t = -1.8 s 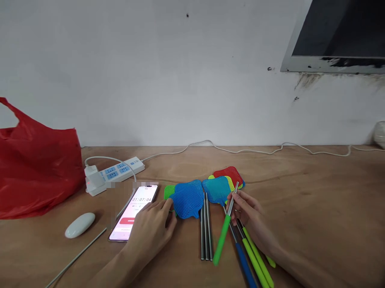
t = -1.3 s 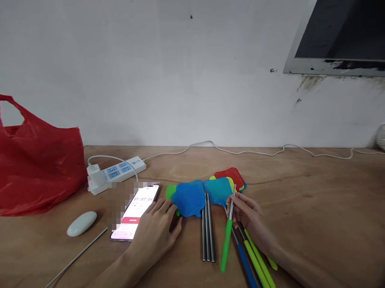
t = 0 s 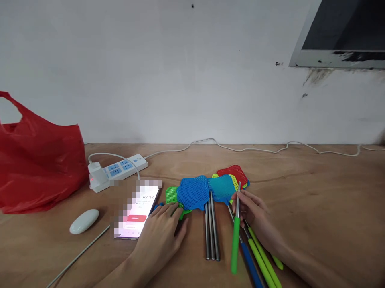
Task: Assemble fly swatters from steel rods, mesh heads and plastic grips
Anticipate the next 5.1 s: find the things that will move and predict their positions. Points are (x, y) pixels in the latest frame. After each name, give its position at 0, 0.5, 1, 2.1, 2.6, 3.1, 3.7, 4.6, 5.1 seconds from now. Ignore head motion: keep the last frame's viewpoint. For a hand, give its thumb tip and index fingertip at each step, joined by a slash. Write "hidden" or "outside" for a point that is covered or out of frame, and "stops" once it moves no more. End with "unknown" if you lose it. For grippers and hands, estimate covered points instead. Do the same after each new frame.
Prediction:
steel rod with green grip: (237, 225) (235, 223) (237, 224) (238, 223) (244, 227) (256, 243) (255, 246) (259, 253) (210, 230)
green mesh swatter head: (177, 201) (184, 216) (189, 223) (191, 244) (190, 250) (186, 209) (186, 209) (193, 206) (252, 182)
left hand: (185, 217)/(185, 216) (187, 220)/(188, 217) (199, 235)/(190, 213) (201, 287)/(190, 229) (199, 248)/(199, 211) (182, 197)/(181, 191) (184, 198)/(182, 194) (184, 194)/(186, 194) (202, 223)/(198, 238)
right hand: (236, 192)/(232, 202) (238, 191)/(233, 200) (238, 191)/(233, 201) (238, 190)/(234, 200) (238, 189)/(233, 200) (225, 220)/(214, 231) (223, 226)/(213, 236) (221, 215)/(215, 232) (231, 198)/(228, 207)

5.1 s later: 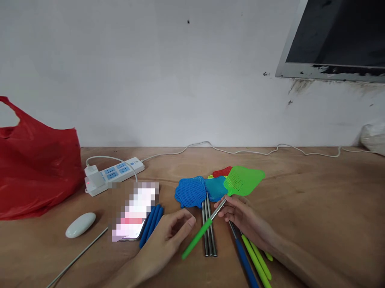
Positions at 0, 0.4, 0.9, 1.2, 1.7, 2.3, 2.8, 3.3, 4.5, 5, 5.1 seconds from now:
steel rod with green grip: (206, 227) (200, 235) (196, 230) (198, 235) (199, 228) (199, 227) (194, 229) (203, 228) (248, 226) (247, 228) (249, 229)
green mesh swatter head: (244, 181) (237, 184) (243, 194) (242, 195) (257, 176) (260, 177) (240, 189) (243, 183) (222, 177) (222, 182) (223, 182)
left hand: (198, 220)/(195, 236) (204, 239)/(195, 248) (203, 230)/(197, 243) (207, 235)/(199, 248) (204, 231)/(191, 252) (202, 231)/(195, 251) (200, 231)/(198, 244) (204, 231)/(199, 251) (205, 234)/(196, 258) (203, 237)/(192, 257) (203, 241)/(191, 259)
right hand: (224, 196)/(222, 206) (222, 202)/(218, 206) (223, 204)/(219, 214) (219, 212)/(219, 217) (237, 190)/(239, 196) (248, 183)/(249, 191) (225, 204)/(227, 218) (233, 191)/(231, 202) (227, 193)/(231, 199) (231, 195)/(237, 200) (232, 195)/(239, 200)

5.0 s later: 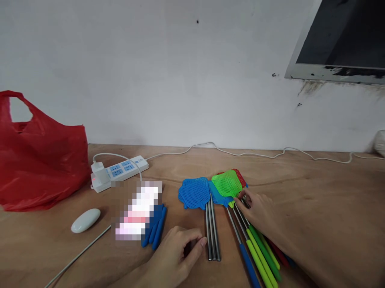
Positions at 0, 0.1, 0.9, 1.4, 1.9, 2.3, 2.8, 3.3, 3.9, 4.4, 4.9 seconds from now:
steel rod: (215, 227) (215, 227) (215, 227) (218, 227) (220, 227) (221, 227) (221, 227) (225, 225) (227, 225) (231, 208) (232, 200)
blue plastic grip: (160, 228) (160, 228) (160, 228) hidden hidden hidden hidden hidden hidden (183, 226) (186, 231)
blue mesh swatter head: (196, 194) (196, 194) (196, 194) (196, 194) (196, 194) (196, 193) (194, 192) (185, 191) stops
left hand: (207, 239)/(195, 259) (206, 243)/(194, 261) (198, 231)/(201, 205) (195, 229)/(197, 213) (192, 229)/(196, 225) (192, 229)/(198, 223) (191, 225)/(194, 216) (186, 222)/(184, 219) (177, 225)/(182, 221) (178, 233)/(189, 222) (190, 232)/(197, 231)
right hand: (236, 197)/(241, 202) (236, 197)/(244, 202) (228, 226)/(209, 224) (225, 223)/(215, 226) (224, 222)/(217, 224) (225, 223)/(216, 224) (224, 222)/(216, 224) (225, 223)/(226, 224) (228, 224)/(225, 223) (229, 207)/(232, 202) (239, 190)/(231, 198)

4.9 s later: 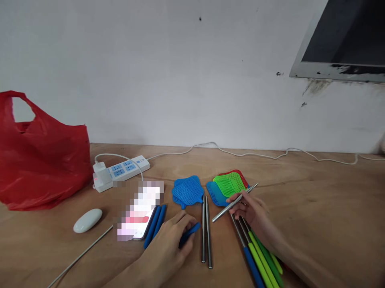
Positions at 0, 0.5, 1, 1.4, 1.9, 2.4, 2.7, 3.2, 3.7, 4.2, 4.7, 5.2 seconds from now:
steel rod: (235, 202) (226, 207) (221, 210) (216, 220) (214, 224) (243, 215) (245, 216) (246, 217) (245, 220) (244, 220) (240, 231) (238, 222)
blue plastic grip: (188, 234) (187, 230) (186, 233) (186, 234) (185, 240) (238, 255) (249, 255) (262, 257) (259, 263) (272, 263) (290, 268) (287, 253)
blue mesh swatter head: (188, 191) (188, 191) (188, 191) (188, 191) (188, 191) (189, 192) (189, 191) (189, 199) (190, 206) (194, 208) (195, 203) (192, 198)
left hand: (192, 234)/(199, 233) (196, 227)/(200, 229) (199, 228)/(201, 232) (199, 230)/(201, 233) (203, 234)/(202, 243) (195, 220)/(196, 201) (194, 223)/(195, 202) (193, 220)/(191, 200) (194, 219)/(185, 198) (187, 206)/(186, 188) (186, 198)/(184, 188) (185, 192)/(184, 184)
right hand: (242, 192)/(234, 200) (236, 198)/(230, 201) (236, 197)/(236, 203) (225, 211)/(226, 214) (226, 215)/(224, 217) (245, 193)/(240, 203) (241, 192)/(239, 204) (237, 192)/(235, 205) (234, 195)/(233, 205) (232, 197)/(226, 211) (224, 219)/(216, 232) (222, 211)/(216, 223)

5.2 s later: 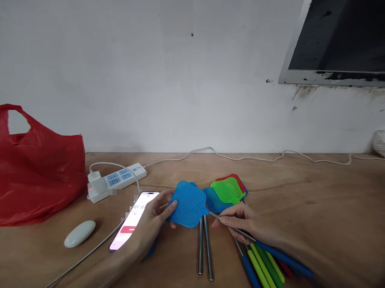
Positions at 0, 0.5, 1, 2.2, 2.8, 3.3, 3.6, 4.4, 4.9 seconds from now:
steel rod: (235, 228) (236, 237) (238, 242) (212, 220) (209, 234) (211, 227) (211, 226) (208, 221) (211, 224)
blue plastic grip: (283, 258) (286, 269) (287, 276) (185, 255) (185, 256) (185, 249) (185, 248) (180, 246) (182, 250)
blue mesh swatter head: (188, 205) (189, 209) (193, 210) (237, 185) (244, 201) (249, 192) (250, 191) (256, 187) (244, 185)
left hand: (181, 199)/(181, 191) (182, 206)/(182, 197) (187, 212)/(185, 194) (201, 239)/(203, 248) (204, 246)/(196, 264) (204, 239)/(192, 255) (203, 239)/(192, 255) (197, 238)/(189, 252) (200, 241)/(191, 255)
right hand: (219, 217)/(213, 230) (218, 225)/(213, 241) (217, 227)/(216, 241) (228, 203)/(221, 202) (222, 217)/(222, 220) (230, 206)/(231, 207) (231, 205)/(234, 206) (238, 203)/(239, 212) (243, 191)/(247, 211)

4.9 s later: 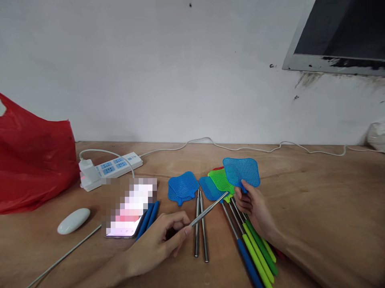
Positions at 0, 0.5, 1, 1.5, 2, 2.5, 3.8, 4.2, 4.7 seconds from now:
steel rod: (206, 211) (207, 212) (207, 211) (206, 213) (206, 211) (201, 212) (213, 207) (242, 208) (239, 217)
blue plastic grip: (177, 235) (177, 236) (177, 235) (177, 236) (176, 235) (176, 234) (194, 231) (258, 248) (259, 254)
blue mesh swatter head: (242, 173) (247, 176) (243, 177) (242, 181) (247, 179) (238, 183) (240, 177) (228, 164) (224, 180)
left hand: (195, 227)/(186, 240) (195, 227)/(186, 241) (195, 226)/(187, 239) (196, 228)/(188, 239) (197, 229)/(194, 239) (192, 227)/(191, 243) (200, 235)/(189, 254) (194, 225)/(191, 242) (186, 221)/(189, 230)
right hand: (240, 179)/(243, 198) (230, 187)/(232, 190) (230, 189)/(227, 189) (227, 193)/(220, 194) (244, 178)/(243, 186) (230, 188)/(230, 195) (225, 193)/(220, 194) (230, 184)/(235, 193) (229, 194)/(241, 205)

